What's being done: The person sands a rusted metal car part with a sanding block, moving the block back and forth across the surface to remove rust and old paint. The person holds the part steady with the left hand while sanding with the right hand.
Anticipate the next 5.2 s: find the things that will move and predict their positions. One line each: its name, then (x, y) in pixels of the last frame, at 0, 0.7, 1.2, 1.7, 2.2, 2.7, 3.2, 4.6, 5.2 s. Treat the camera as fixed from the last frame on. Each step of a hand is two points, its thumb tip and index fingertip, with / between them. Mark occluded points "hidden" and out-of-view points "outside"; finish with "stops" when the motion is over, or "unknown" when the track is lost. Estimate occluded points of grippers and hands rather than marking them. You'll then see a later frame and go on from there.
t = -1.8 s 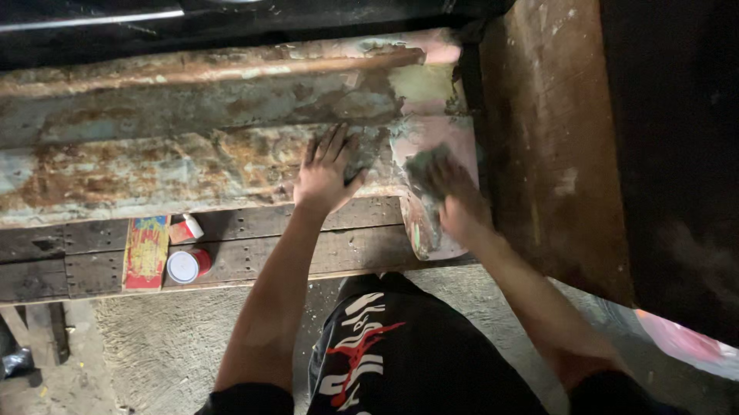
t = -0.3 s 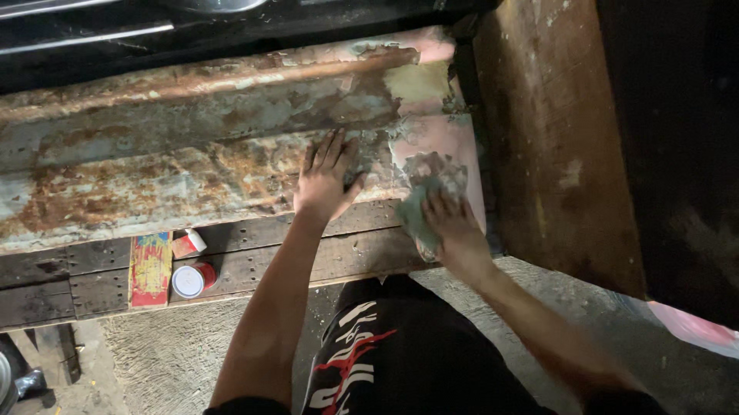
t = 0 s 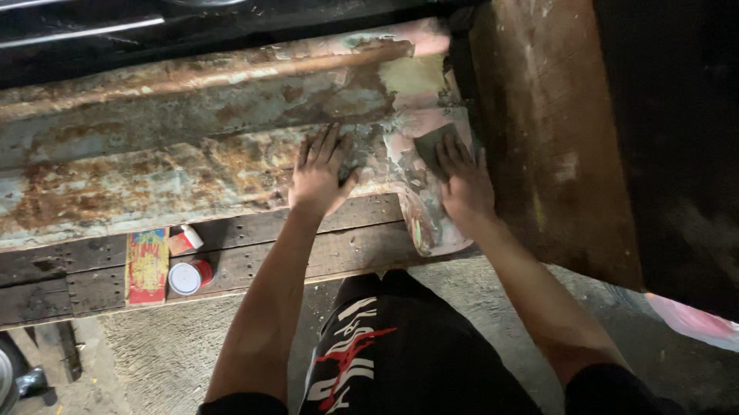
green sanding pad: (438, 150) (406, 168) (420, 142) (416, 141) (390, 177) (389, 201) (397, 178) (411, 141) (403, 158)
left hand: (359, 171)/(346, 134) (358, 170)/(344, 134) (355, 172)/(342, 135) (355, 172)/(342, 135) (351, 170)/(340, 137) (347, 169)/(340, 134) stops
right hand: (432, 197)/(433, 162) (414, 202)/(410, 166) (426, 188)/(421, 148) (416, 176)/(418, 139) (407, 211)/(396, 160) (404, 206)/(387, 176) (408, 198)/(393, 165) (413, 183)/(408, 156) (414, 183)/(408, 162)

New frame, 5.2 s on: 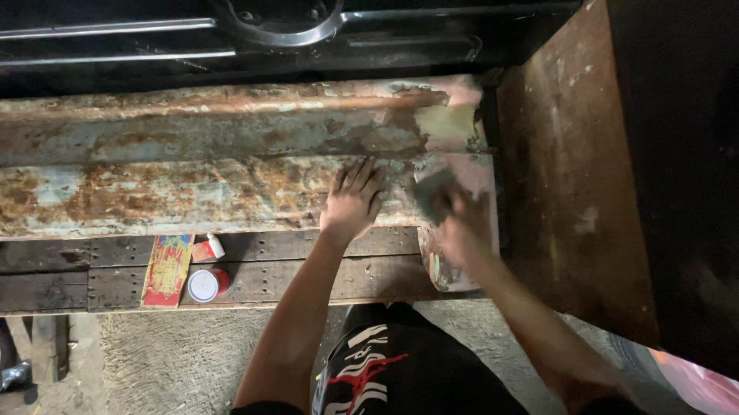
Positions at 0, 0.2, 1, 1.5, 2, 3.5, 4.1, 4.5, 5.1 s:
green sanding pad: (434, 194) (430, 195) (433, 224) (449, 206) (469, 186) (456, 204) (446, 235) (438, 236) (427, 223)
right hand: (443, 218)/(439, 198) (434, 223)/(423, 192) (439, 244)/(435, 216) (447, 235)/(448, 208) (464, 232)/(463, 199) (464, 240)/(466, 202) (458, 255)/(456, 216) (447, 252)/(448, 213) (442, 255)/(434, 219)

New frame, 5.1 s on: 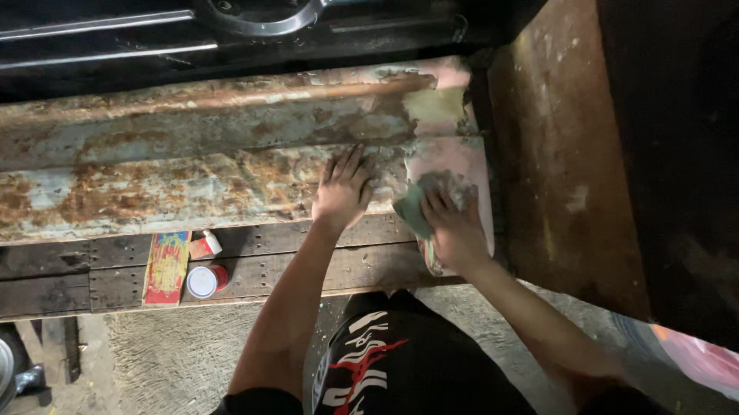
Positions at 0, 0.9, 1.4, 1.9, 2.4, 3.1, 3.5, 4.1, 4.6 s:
green sanding pad: (417, 210) (410, 168) (422, 144) (407, 146) (407, 154) (416, 139) (414, 131) (400, 150) (398, 164)
left hand: (369, 184)/(370, 155) (365, 182)/(363, 151) (361, 168)/(359, 149) (359, 168)/(359, 141) (356, 167)/(356, 143) stops
right hand: (432, 241)/(424, 205) (420, 213)/(414, 176) (419, 181)/(417, 152) (405, 186)/(406, 156) (412, 188)/(413, 155) (412, 168)/(418, 146) (412, 168)/(414, 142) (407, 181)/(408, 145) (405, 183)/(403, 150)

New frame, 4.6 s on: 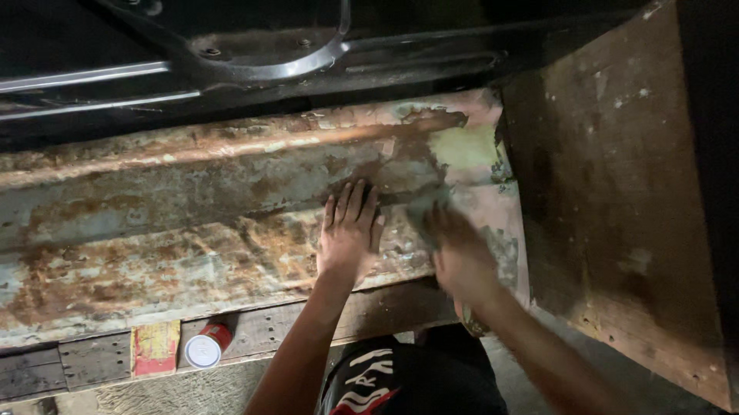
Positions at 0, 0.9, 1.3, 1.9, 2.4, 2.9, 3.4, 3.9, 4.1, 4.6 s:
green sanding pad: (427, 217) (423, 220) (432, 207) (440, 193) (448, 183) (441, 170) (437, 179) (432, 192) (430, 198) (436, 182)
right hand: (437, 238)/(433, 201) (429, 235)/(429, 197) (431, 235)/(432, 204) (434, 217)/(442, 211) (439, 206)/(446, 179) (435, 204)/(438, 178) (436, 199)/(440, 172) (436, 212)/(435, 186) (432, 217)/(433, 192) (436, 210)/(441, 180)

